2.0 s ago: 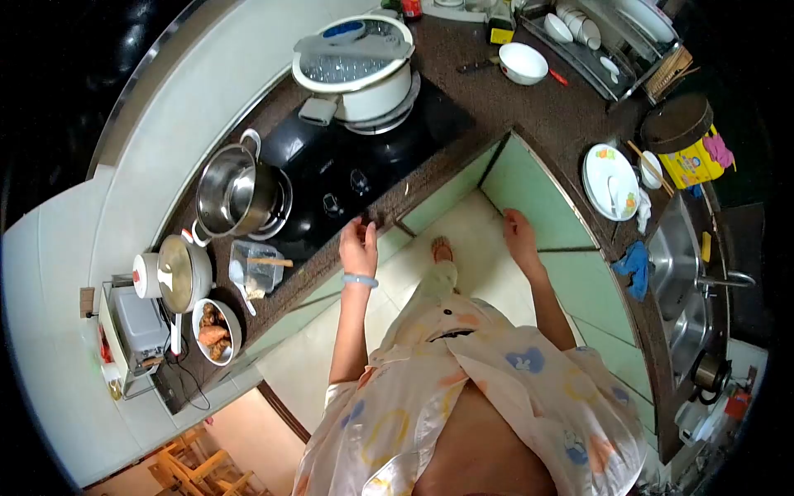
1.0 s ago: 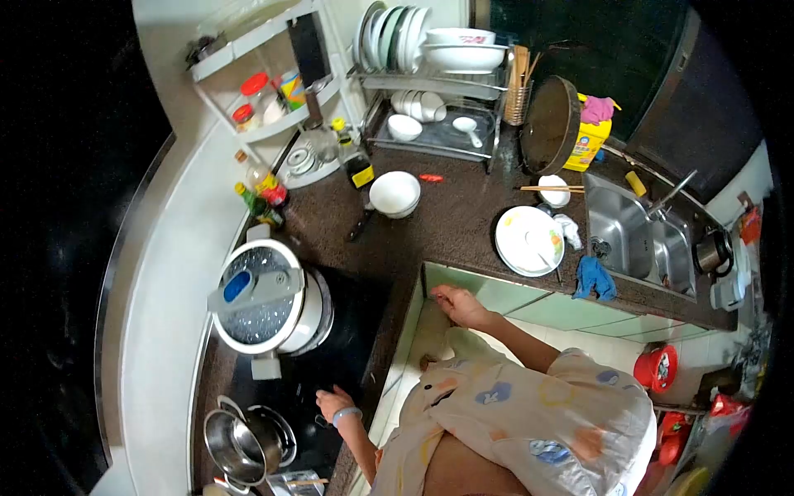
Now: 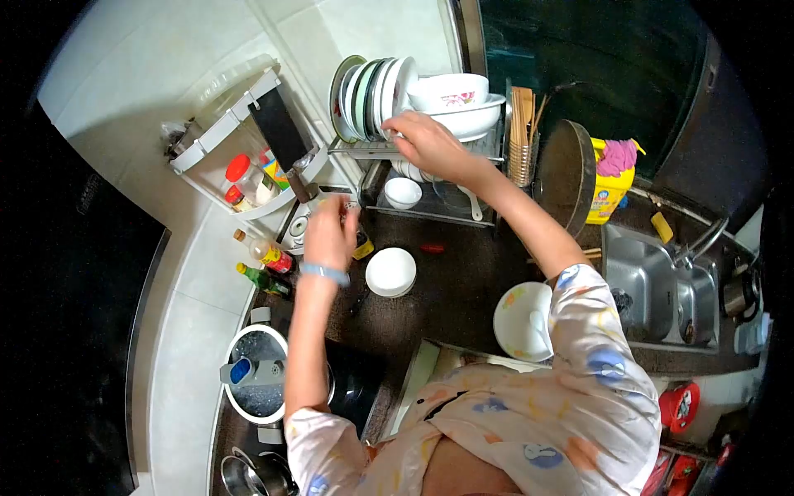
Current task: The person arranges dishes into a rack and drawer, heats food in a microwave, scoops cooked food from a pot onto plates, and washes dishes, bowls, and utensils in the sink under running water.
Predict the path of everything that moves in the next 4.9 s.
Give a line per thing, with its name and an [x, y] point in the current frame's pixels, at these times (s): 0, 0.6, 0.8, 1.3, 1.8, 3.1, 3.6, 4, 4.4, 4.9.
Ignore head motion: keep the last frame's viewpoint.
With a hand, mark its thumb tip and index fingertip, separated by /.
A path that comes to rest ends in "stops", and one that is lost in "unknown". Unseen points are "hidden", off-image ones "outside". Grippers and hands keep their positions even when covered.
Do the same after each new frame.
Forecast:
white floral deep plate: [391, 97] [391, 97] [400, 95] [393, 111] [392, 114] [392, 105] [397, 103] [381, 101] [379, 101] [374, 101]
white deep plate: [403, 94] [403, 94] [414, 89] [405, 107] [404, 112] [403, 105] [406, 102] [395, 106] [393, 108] [387, 109]
pale green plate: [365, 99] [371, 95] [375, 97] [370, 102] [374, 96] [370, 90] [374, 66] stops
left hand: [352, 209]/[343, 202] [339, 103]/[335, 103] [350, 100]/[339, 104] [349, 100]/[338, 99] [364, 81]/[356, 84] [372, 90]/[358, 81] [395, 89]/[388, 84] [378, 91]/[367, 89] stops
right hand: [397, 138]/[389, 127] [359, 105]/[350, 93] [370, 109]/[361, 90] [377, 102]/[364, 74] [389, 106]/[373, 83] [413, 89]/[413, 62] [416, 84]/[410, 72] [419, 89]/[414, 75] [418, 86]/[414, 75] [397, 74]/[390, 70]

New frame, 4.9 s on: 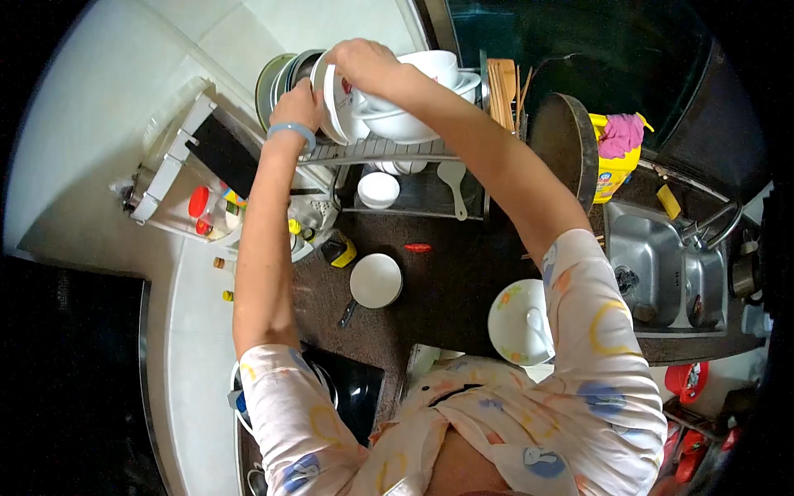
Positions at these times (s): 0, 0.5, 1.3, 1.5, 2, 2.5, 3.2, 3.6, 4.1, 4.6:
white floral deep plate: [329, 97] [326, 107] [317, 119] hidden hidden hidden hidden hidden hidden hidden
white deep plate: [346, 102] [340, 108] [328, 114] hidden hidden hidden hidden hidden hidden hidden
left hand: [320, 89]/[310, 91] [313, 99]/[311, 87] [293, 173]/[286, 152] [331, 185]/[330, 174] [362, 335]/[356, 310] outside outside outside outside outside
right hand: [339, 70]/[331, 66] [333, 69]/[329, 67] [319, 83]/[294, 76] [317, 69]/[292, 57] [310, 79]/[275, 72] [233, 348]/[191, 343] outside outside outside outside

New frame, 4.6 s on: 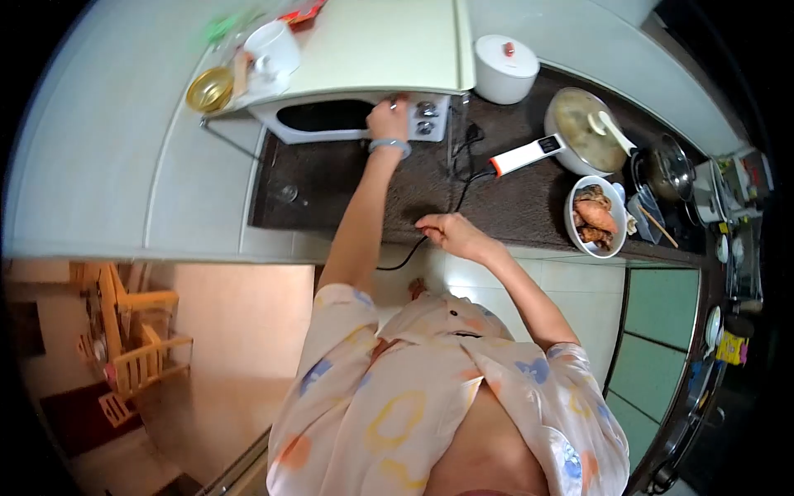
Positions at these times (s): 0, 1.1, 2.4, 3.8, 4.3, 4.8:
small clear drinking glass: [289, 196] [289, 196] [283, 184] [305, 300] [306, 258] [318, 267]
microwave door: [328, 118] [316, 165] [254, 181] stops
black power cord: [424, 237] [434, 292] [402, 196] [396, 201] stops
left hand: [401, 96]/[395, 110] [349, 193]/[347, 198] [296, 186]/[272, 179] [319, 304]/[304, 284] [319, 266]/[307, 245] [327, 275]/[315, 255]
right hand: [430, 233]/[420, 226] [420, 276]/[414, 273] [420, 169]/[409, 152] [352, 288]/[347, 268] [386, 237]/[387, 233] [381, 231]/[386, 229]

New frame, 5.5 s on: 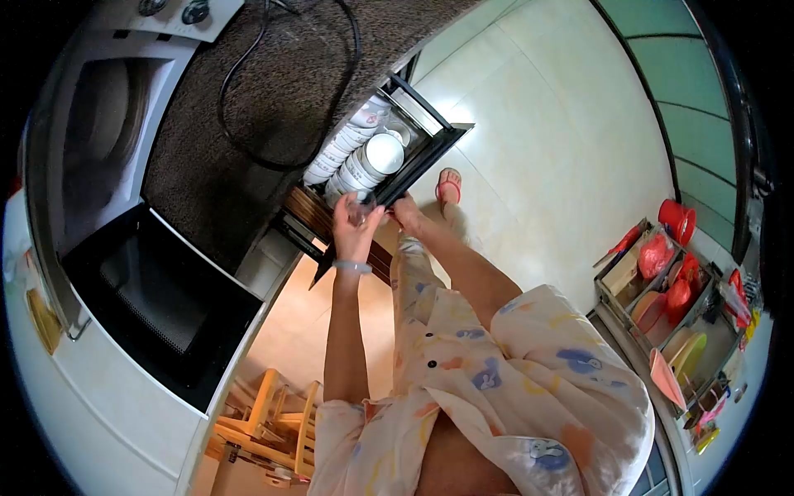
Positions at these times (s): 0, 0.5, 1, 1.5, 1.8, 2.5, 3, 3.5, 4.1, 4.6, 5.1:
small clear drinking glass: [361, 207] [407, 147] [363, 186] [317, 177] hidden hidden hidden hidden hidden hidden hidden
black dish drawer with bowls: [372, 174] [378, 175] [374, 177] [373, 183] [374, 182] [375, 179] [375, 180] [376, 196] [365, 156] hidden hidden
left hand: [380, 209]/[355, 193] [417, 155]/[399, 148] [370, 190]/[362, 192] [325, 176]/[324, 181] [349, 147]/[328, 131] [349, 128]/[336, 129] [339, 141]/[318, 136] [389, 274]/[369, 259] [211, 190]/[188, 180] [129, 166]/[120, 167] [68, 176]/[69, 179]
right hand: [386, 199]/[385, 196] [400, 218]/[396, 213] [400, 216]/[397, 207] [403, 222]/[399, 215] [405, 226]/[400, 215] [402, 229]/[403, 210] [403, 235]/[405, 214] [402, 207]/[399, 210] [363, 168]/[356, 166] [372, 199]/[362, 194] [124, 113]/[129, 79]

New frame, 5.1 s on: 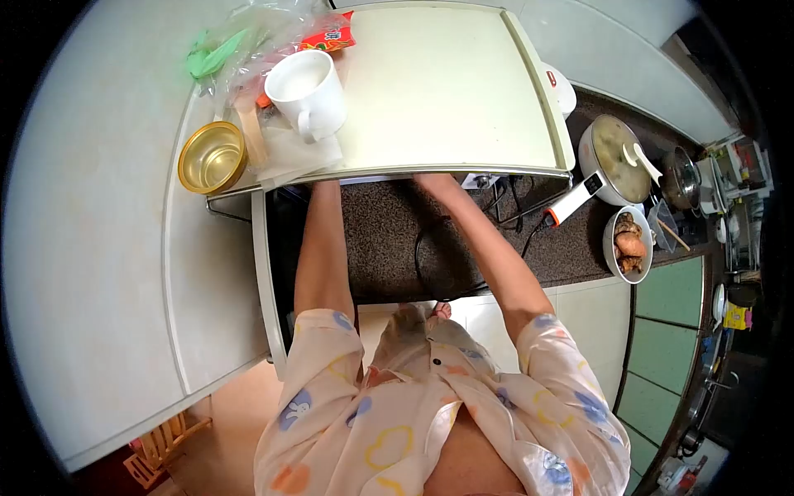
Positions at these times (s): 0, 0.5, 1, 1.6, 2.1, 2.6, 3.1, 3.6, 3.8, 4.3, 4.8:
white plate with red fruit pattern: [384, 163] [393, 186] [402, 211] [457, 252] [457, 252] [415, 262] [370, 302] [400, 300] [444, 295] [558, 313] [598, 312]
plate of stir-fried green vegetables: hidden hidden [402, 219] [457, 259] [457, 258] [464, 252] [464, 252] [464, 252] [464, 252] [464, 252] [449, 249]
left hand: [319, 118]/[310, 114] [324, 132]/[318, 129] [375, 200]/[350, 197] [436, 249]/[411, 238] [435, 247]/[410, 237] [382, 268]/[387, 255] [360, 305]/[367, 291] [375, 305]/[383, 288] [399, 303]/[396, 288] [474, 297]/[460, 290] [425, 277]/[423, 276]
right hand: [399, 164]/[411, 145] [402, 143]/[414, 129] [432, 209]/[444, 198] [486, 258]/[493, 245] [482, 257]/[499, 245] [444, 295]/[463, 254] [408, 339]/[407, 294] [437, 334]/[442, 291] [478, 318]/[484, 283] [593, 329]/[589, 312] [624, 337]/[622, 326]

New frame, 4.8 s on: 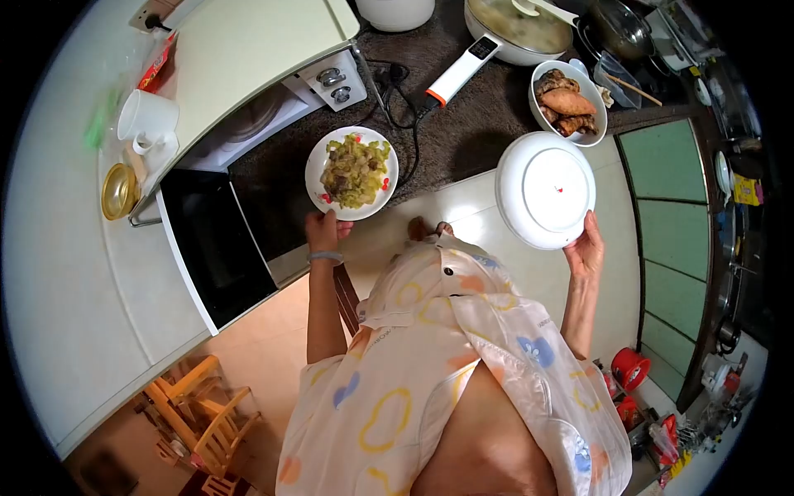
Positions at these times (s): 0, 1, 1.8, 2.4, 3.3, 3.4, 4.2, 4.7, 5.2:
white plate with red fruit pattern: [546, 190] [584, 182] [651, 151] [671, 165] [722, 254] [726, 240] [736, 209] [741, 243] [743, 249]
plate of stir-fried green vegetables: [351, 172] [443, 179] [481, 125] [566, 116] hidden hidden hidden hidden hidden
white dishcloth: hidden hidden hidden hidden [751, 228] [751, 228] [735, 204] [737, 279] [736, 277]
left hand: [331, 207]/[334, 208] [403, 205]/[407, 201] [455, 151]/[452, 149] [600, 150]/[596, 163] [720, 246]/[719, 240] [724, 235]/[722, 229] [737, 211]/[734, 203] [741, 243]/[739, 236] [742, 248]/[741, 242]
right hand: [587, 214]/[582, 200] [621, 214]/[616, 203] [656, 185]/[659, 180] [660, 209]/[667, 208] [731, 283]/[731, 281] [736, 276]/[736, 273] [730, 205]/[730, 203] [736, 278]/[732, 278] [735, 274]/[732, 274]

